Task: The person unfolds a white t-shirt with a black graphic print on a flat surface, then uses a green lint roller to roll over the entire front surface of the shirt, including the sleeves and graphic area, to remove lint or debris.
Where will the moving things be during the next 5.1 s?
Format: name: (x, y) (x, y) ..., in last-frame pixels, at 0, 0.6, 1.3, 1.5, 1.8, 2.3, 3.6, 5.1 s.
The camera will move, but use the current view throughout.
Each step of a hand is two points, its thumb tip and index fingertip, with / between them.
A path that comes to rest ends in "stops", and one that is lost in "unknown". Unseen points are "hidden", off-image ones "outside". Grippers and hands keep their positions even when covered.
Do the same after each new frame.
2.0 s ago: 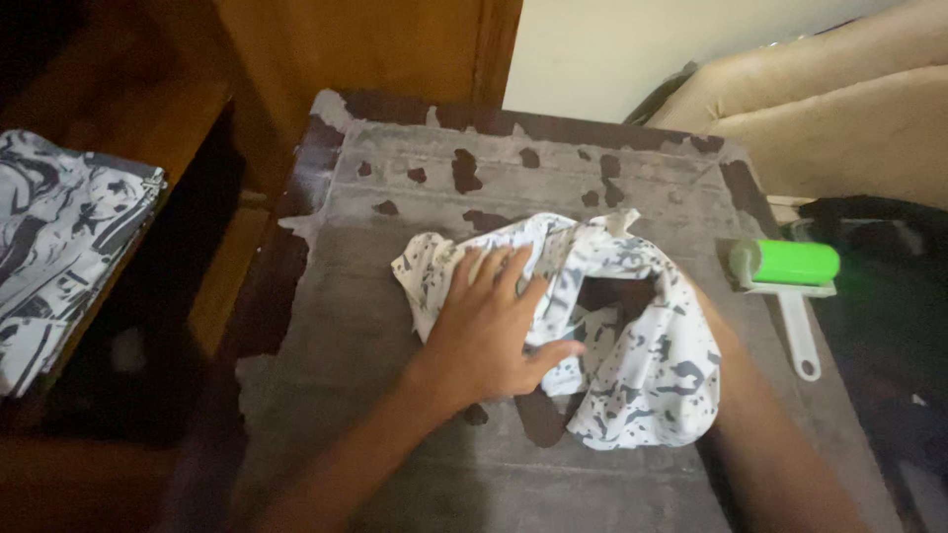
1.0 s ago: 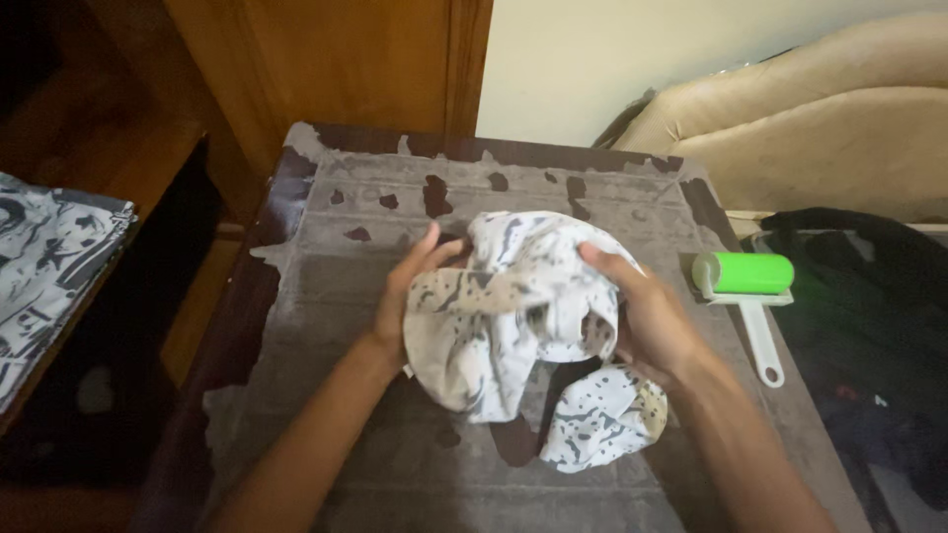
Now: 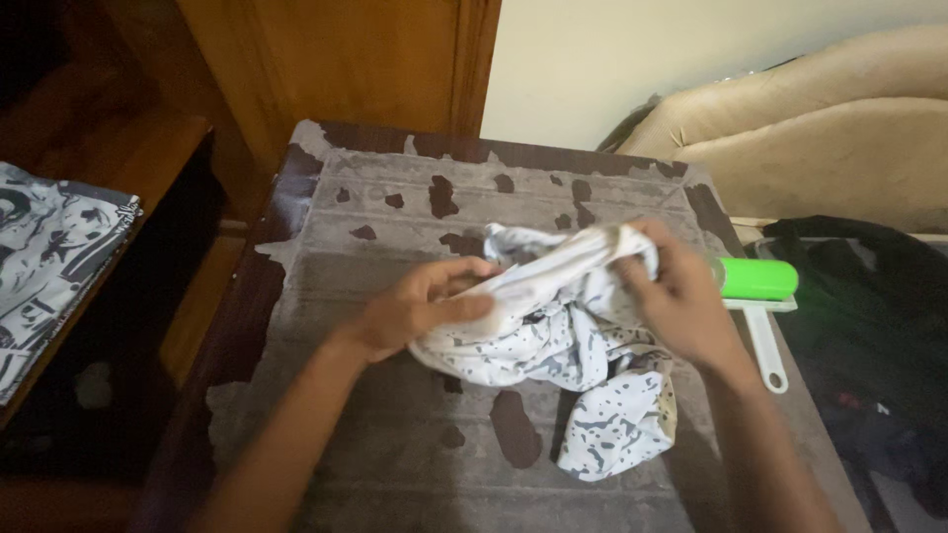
white patterned t-shirt with black graphic: (555, 326) (553, 313) (520, 338) (521, 319) (514, 270) (519, 266) (514, 302) (500, 340)
left hand: (479, 310)/(500, 296) (428, 252)/(439, 239) (427, 241)/(435, 227) (412, 217)/(422, 205) (403, 171)/(414, 157) (414, 153)/(430, 136) outside/(535, 452) (419, 523)/(411, 490)
right hand: (611, 259)/(597, 246) (689, 213)/(657, 217) (609, 248)/(610, 230) (616, 225)/(617, 212) (610, 192)/(601, 183) (605, 182)/(604, 166) (575, 467)/(565, 449) (597, 515)/(589, 469)

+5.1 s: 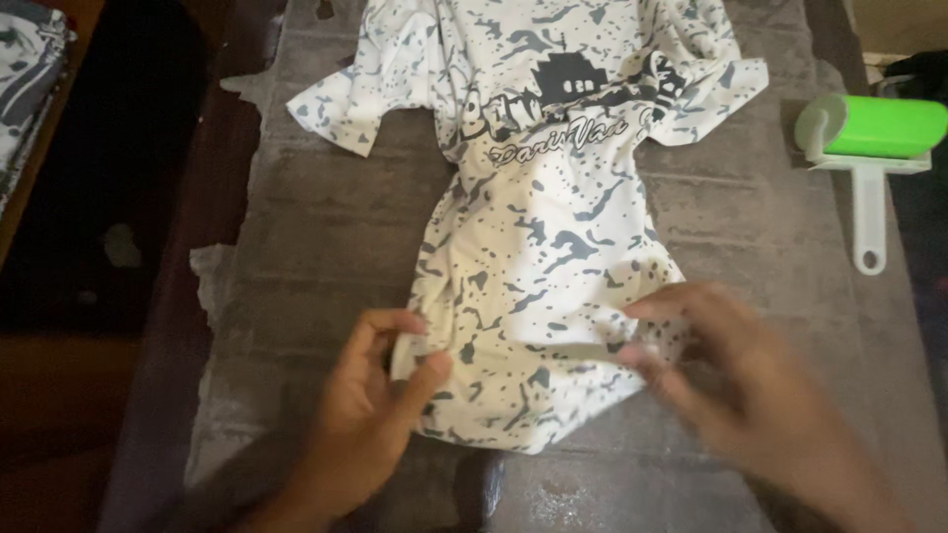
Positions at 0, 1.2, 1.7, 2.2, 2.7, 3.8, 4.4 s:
white patterned t-shirt with black graphic: (545, 170) (551, 208) (566, 205) (548, 205) (551, 192) (559, 209) (565, 216)
left hand: (439, 362)/(431, 330) (478, 455)/(483, 421) (620, 323)/(618, 286) (655, 164)/(636, 138) (603, 100)/(586, 106) (636, 133)/(633, 114) (696, 276)/(705, 255)
right hand: (636, 371)/(634, 325) (637, 394)/(637, 370) (619, 388)/(622, 352) (678, 180)/(700, 148) (671, 176)/(696, 162) (774, 394)/(789, 387) (747, 414)/(783, 406)

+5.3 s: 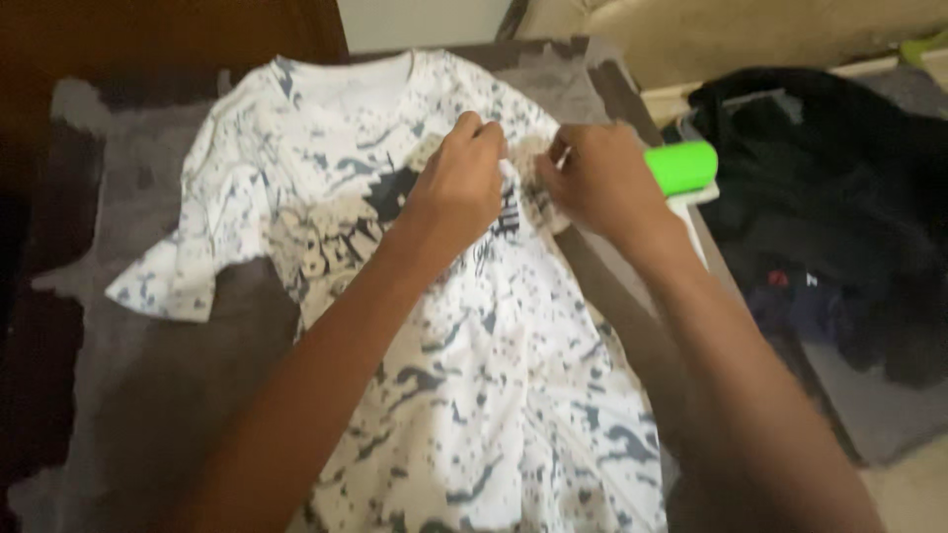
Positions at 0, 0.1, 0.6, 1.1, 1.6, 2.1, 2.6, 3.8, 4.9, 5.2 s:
white patterned t-shirt with black graphic: (430, 296) (451, 291) (437, 287) (437, 279) (481, 269) (477, 274) (474, 277) (466, 277) (442, 297) (446, 320)
left hand: (492, 162)/(500, 155) (489, 124)/(495, 118) (494, 99)/(487, 72) (454, 82)/(454, 55) (224, 154)/(188, 132) (104, 174)/(106, 124) (24, 144)/(24, 119) (266, 304)/(233, 252) outside outside
right hand: (540, 161)/(556, 165) (529, 121)/(543, 118) (547, 45)/(552, 38) (474, 53)/(477, 20) (235, 118)/(230, 103) (215, 136)/(216, 91) (216, 126)/(219, 79) (261, 265)/(241, 203) outside outside

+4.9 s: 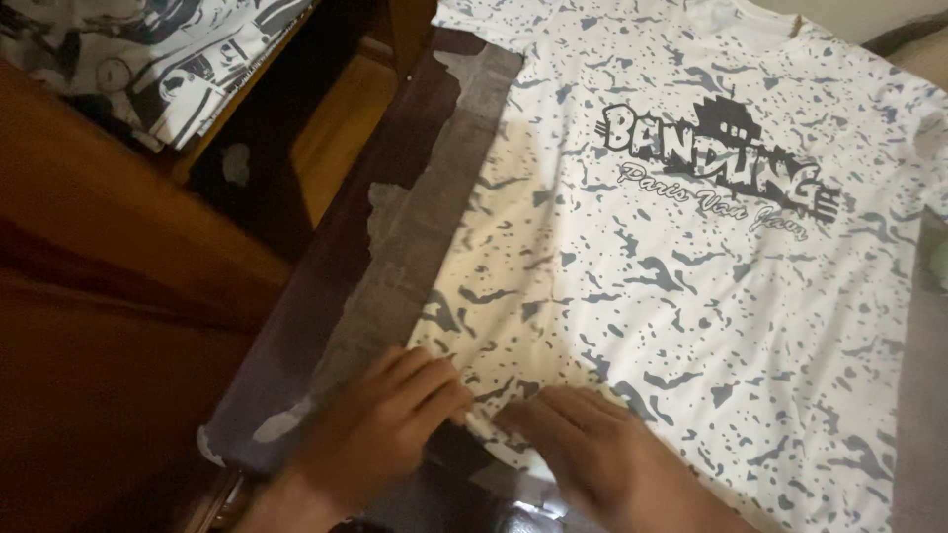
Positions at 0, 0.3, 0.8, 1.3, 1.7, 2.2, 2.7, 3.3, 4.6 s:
white patterned t-shirt with black graphic: (696, 222) (684, 242) (647, 256) (627, 265) (634, 266) (636, 196) stops
green lint roller with white handle: (939, 259) (939, 259) (939, 259) (939, 259) (939, 259) (939, 259) outside outside (899, 128)
left hand: (443, 408)/(464, 394) (421, 435)/(440, 403) (461, 442)/(483, 429) (466, 477)/(472, 447) (478, 477)/(485, 458) (514, 511)/(521, 459) (789, 364)/(805, 335) (905, 227)/(919, 185) (850, 105)/(872, 87)
right hand: (535, 461)/(514, 415) (522, 489)/(523, 438) outside/(617, 454) outside/(670, 526) outside/(662, 526) outside/(682, 511) outside outside (917, 154)/(945, 124)

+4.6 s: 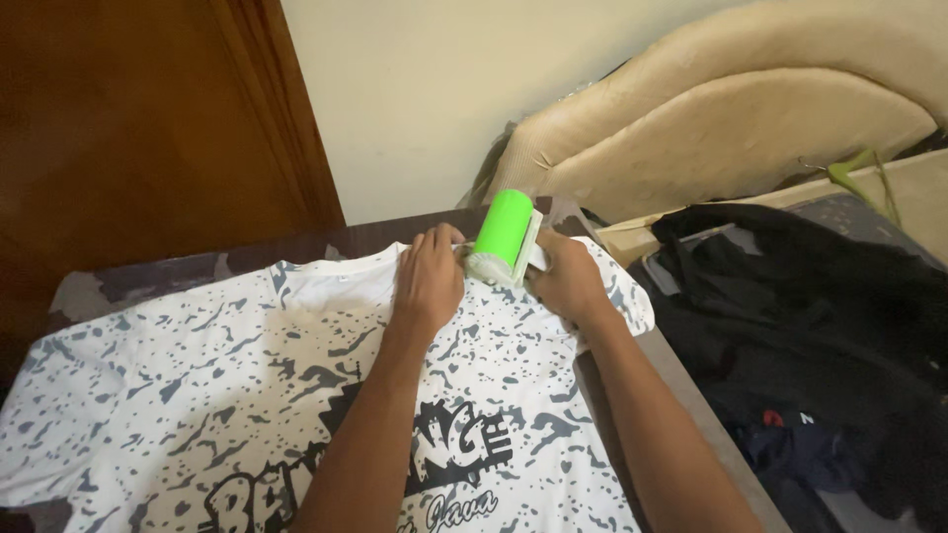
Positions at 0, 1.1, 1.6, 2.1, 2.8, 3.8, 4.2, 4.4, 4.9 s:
green lint roller with white handle: (508, 238) (566, 294) (555, 280) (592, 342) (582, 328) (580, 287) (621, 346) (593, 279) (610, 334)
left hand: (455, 260)/(456, 241) (532, 319)/(504, 263) (514, 309)/(502, 260) (520, 302)/(503, 260) (516, 301)/(499, 258) (535, 320)/(519, 272) (567, 355)/(529, 280) (569, 356)/(524, 276) (552, 335)/(525, 271)
right hand: (520, 270)/(517, 240) (601, 299)/(615, 278) (584, 294)/(577, 281) (624, 329)/(629, 321) (617, 326)/(614, 316) (594, 303)/(593, 290) (649, 328)/(650, 310) (610, 295)/(612, 278) (637, 326)/(637, 315)

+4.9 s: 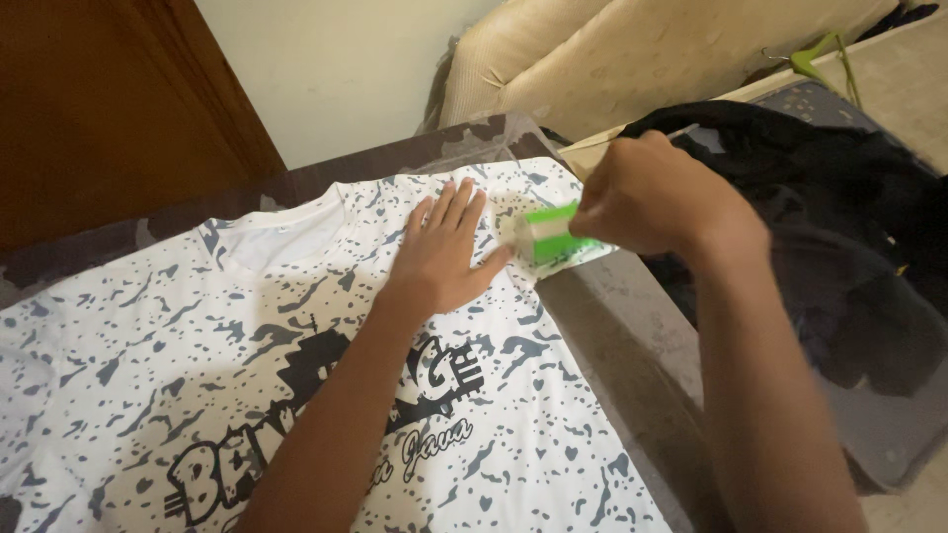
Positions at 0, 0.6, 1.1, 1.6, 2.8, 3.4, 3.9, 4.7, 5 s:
green lint roller with white handle: (555, 234) (555, 249) (523, 182) (520, 172) (538, 241) (516, 207) (498, 169) (512, 193) (535, 248)
left hand: (506, 251)/(473, 189) (479, 229)/(456, 186) (480, 227)/(456, 183) (479, 231)/(456, 189) (469, 229)/(448, 189) stops
right hand: (586, 225)/(587, 216) (588, 241)/(587, 228) (556, 209)/(549, 194) (537, 207)/(537, 185) (569, 232)/(573, 213) (550, 221)/(549, 203) (521, 202)/(515, 183) (543, 220)/(538, 200) (569, 248)/(567, 228)

